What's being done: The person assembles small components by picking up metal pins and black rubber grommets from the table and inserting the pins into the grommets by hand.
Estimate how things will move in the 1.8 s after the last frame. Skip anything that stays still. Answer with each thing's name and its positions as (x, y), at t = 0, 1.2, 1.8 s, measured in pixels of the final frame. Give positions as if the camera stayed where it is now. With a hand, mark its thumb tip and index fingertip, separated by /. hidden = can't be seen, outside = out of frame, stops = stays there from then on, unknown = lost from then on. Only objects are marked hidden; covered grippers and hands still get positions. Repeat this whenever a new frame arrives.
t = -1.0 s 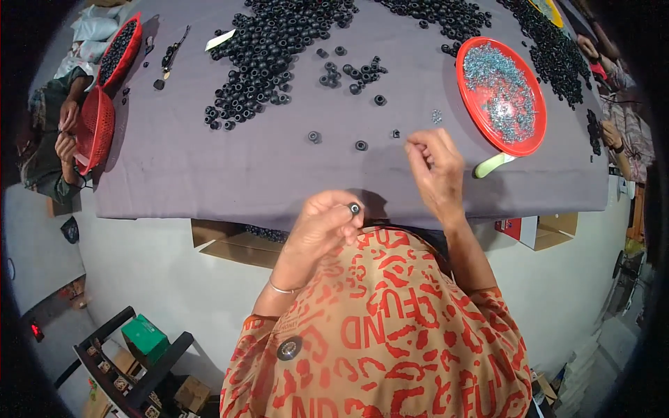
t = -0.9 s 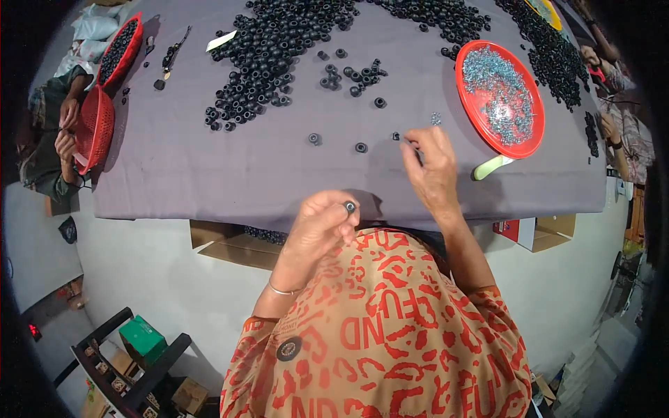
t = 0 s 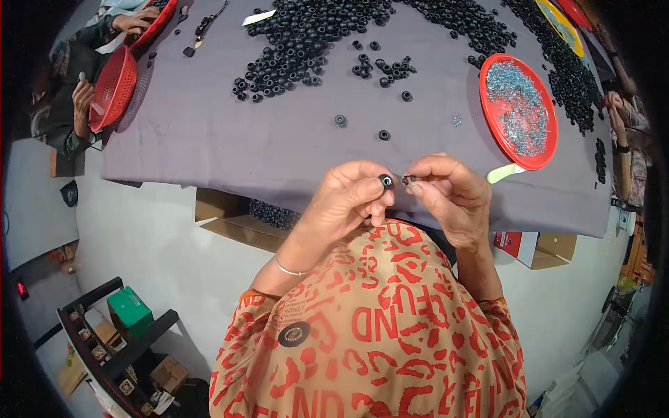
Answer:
black round grommet: (386, 182) (383, 200) (385, 214)
small black insert pin: (408, 180) (392, 203) (394, 214)
left hand: (372, 179)/(386, 178) (375, 199)/(382, 200) (380, 210)/(381, 212)
right hand: (414, 188)/(414, 174) (398, 203)/(407, 197) (398, 221)/(390, 201)

